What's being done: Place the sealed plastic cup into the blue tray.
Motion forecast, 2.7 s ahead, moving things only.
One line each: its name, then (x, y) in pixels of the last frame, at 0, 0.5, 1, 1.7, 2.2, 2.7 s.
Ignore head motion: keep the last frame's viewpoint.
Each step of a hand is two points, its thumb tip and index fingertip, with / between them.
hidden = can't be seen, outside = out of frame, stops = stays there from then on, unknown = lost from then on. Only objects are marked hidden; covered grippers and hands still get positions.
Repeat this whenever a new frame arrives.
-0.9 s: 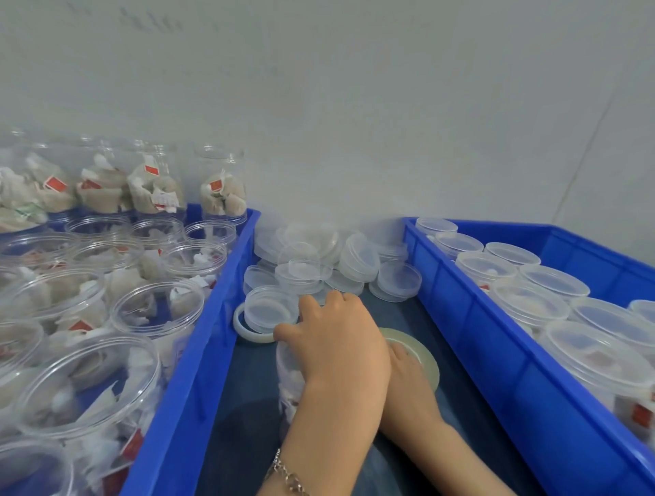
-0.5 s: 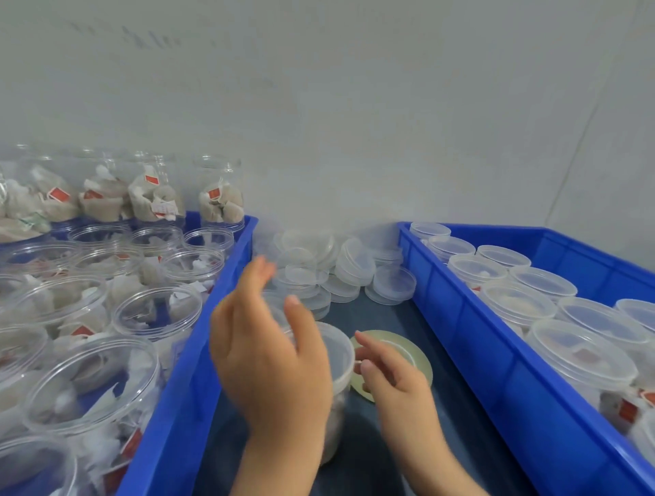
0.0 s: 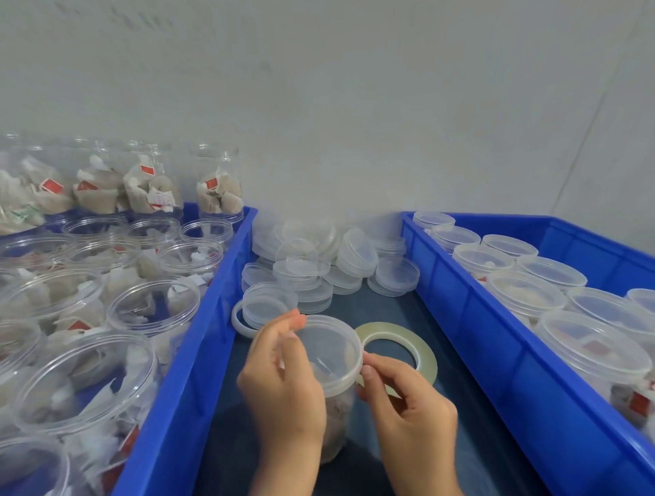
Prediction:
clear lidded plastic cup of tea bags: (323, 384) (319, 383) (381, 346) outside (618, 252) (592, 283)
left hand: (287, 335)/(307, 312) (286, 326)/(266, 306) (322, 289)/(351, 279) outside/(640, 127) (619, 224)/(596, 206) (604, 266)/(572, 254)
right hand: (359, 365)/(352, 355) (368, 372)/(377, 335) (400, 329)/(399, 280) outside (620, 263)/(620, 219) (594, 281)/(594, 260)

